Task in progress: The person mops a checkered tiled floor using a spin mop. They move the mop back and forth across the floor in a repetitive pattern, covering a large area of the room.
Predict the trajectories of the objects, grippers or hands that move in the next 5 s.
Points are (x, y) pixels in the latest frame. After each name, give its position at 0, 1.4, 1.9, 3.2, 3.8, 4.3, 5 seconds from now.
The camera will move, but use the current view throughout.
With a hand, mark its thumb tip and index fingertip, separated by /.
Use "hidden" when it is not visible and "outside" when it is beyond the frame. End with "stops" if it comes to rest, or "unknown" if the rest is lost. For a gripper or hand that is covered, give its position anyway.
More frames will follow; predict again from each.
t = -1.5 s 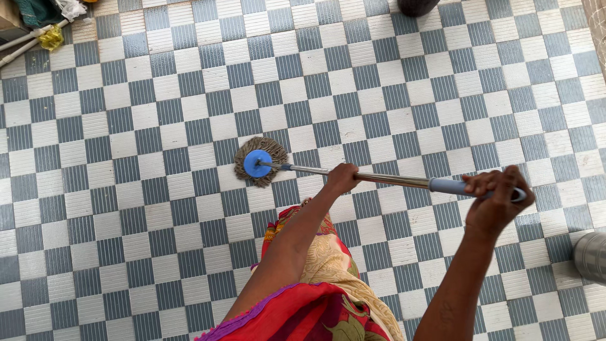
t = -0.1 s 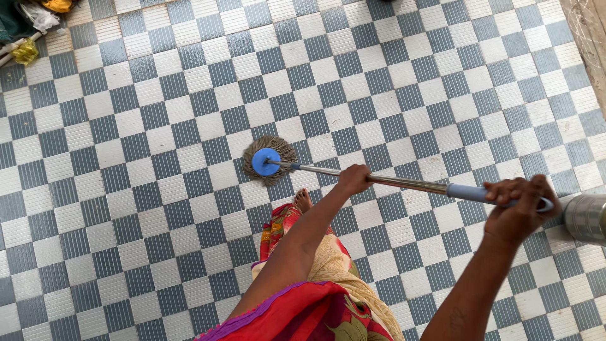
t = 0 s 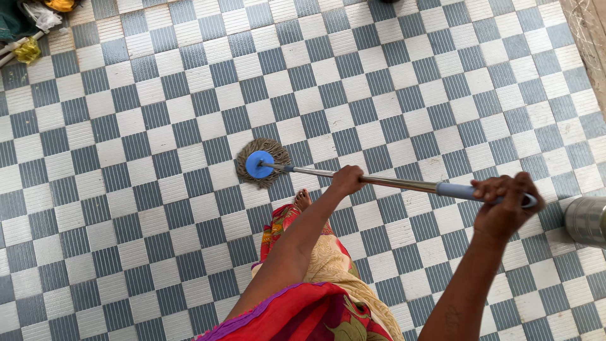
spin mop with blue head and steel handle: (376, 180) (393, 203) (358, 204) (378, 217) (376, 227) (336, 203) (272, 175)
left hand: (367, 182)/(360, 182) (384, 201)/(375, 200) (348, 201)/(345, 198) (369, 216)/(363, 213) (372, 224)/(364, 221) (341, 205)/(331, 202) (285, 169)/(281, 169)
right hand: (526, 172)/(504, 190) (563, 233)/(553, 243) (495, 214)/(480, 228) (535, 263)/(531, 268) (526, 301)/(498, 301) (475, 243)/(454, 252) (340, 176)/(333, 201)

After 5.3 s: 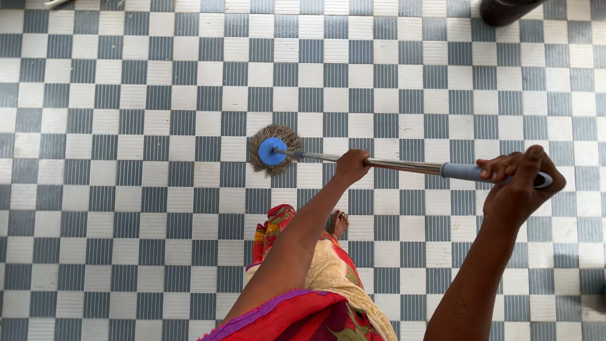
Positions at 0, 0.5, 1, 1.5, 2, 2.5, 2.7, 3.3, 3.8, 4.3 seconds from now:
spin mop with blue head and steel handle: (381, 163) (353, 158) (354, 124) (339, 131) (323, 129) (318, 96) (311, 92) (293, 131) (278, 119) (294, 85)
left hand: (372, 163)/(366, 163) (347, 151)/(339, 163) (346, 116)/(342, 123) (328, 135)/(326, 137) (319, 125)/(313, 141) (317, 96)/(309, 110) (309, 96)/(304, 103) (291, 140)/(291, 141) (277, 119)/(277, 135) (294, 89)/(293, 96)
right hand: (536, 149)/(525, 162) (479, 110)/(462, 143) (474, 102)/(457, 130) (450, 60)/(442, 87) (410, 44)/(406, 78) (410, 37)/(400, 72) (404, 29)/(395, 52) (360, 44)/(365, 74) (333, 25)/(338, 59) (372, 22)/(369, 53)

